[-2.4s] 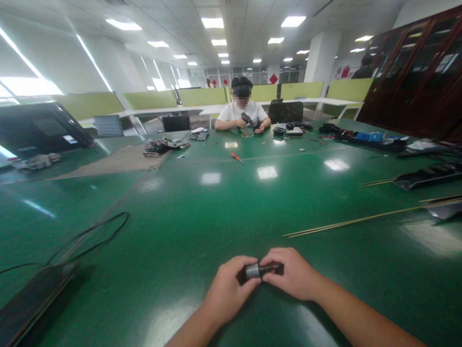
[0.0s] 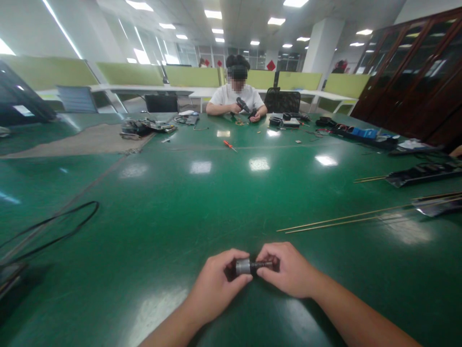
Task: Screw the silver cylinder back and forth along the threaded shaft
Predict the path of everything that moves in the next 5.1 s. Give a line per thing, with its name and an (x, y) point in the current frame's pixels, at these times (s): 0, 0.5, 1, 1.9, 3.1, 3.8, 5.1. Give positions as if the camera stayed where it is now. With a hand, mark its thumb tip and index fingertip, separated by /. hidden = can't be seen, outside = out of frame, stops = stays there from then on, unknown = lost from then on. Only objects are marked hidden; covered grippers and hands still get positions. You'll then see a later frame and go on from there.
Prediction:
right hand: (261, 272)/(260, 271) (261, 273)/(261, 271) (262, 272)/(261, 270) (262, 272)/(262, 269) (263, 270)/(263, 269) (265, 270)/(265, 269) (267, 266)/(267, 264)

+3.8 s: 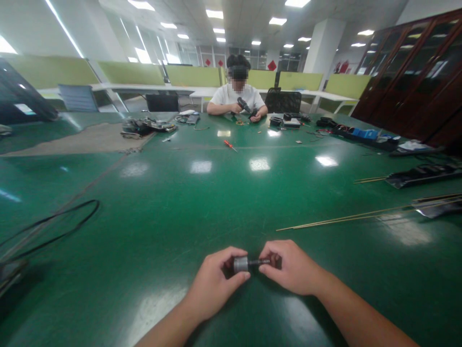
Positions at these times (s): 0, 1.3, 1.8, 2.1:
right hand: (264, 269)/(264, 268) (266, 265)/(265, 263) (265, 265)/(265, 262) (265, 264)/(266, 259)

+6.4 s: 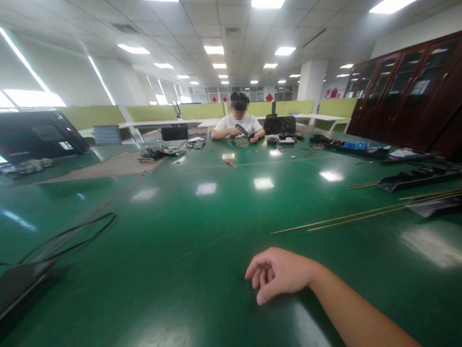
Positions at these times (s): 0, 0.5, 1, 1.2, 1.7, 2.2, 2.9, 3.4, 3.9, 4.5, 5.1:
threaded shaft with silver cylinder: hidden hidden hidden (238, 248) (240, 253) (246, 260) stops
right hand: (261, 316)/(246, 284) (261, 317)/(246, 285) (262, 291)/(250, 265) (262, 276)/(251, 241) (259, 275)/(249, 246) (258, 274)/(248, 249) (257, 273)/(249, 260) (255, 271)/(250, 265) (255, 268)/(253, 267) stops

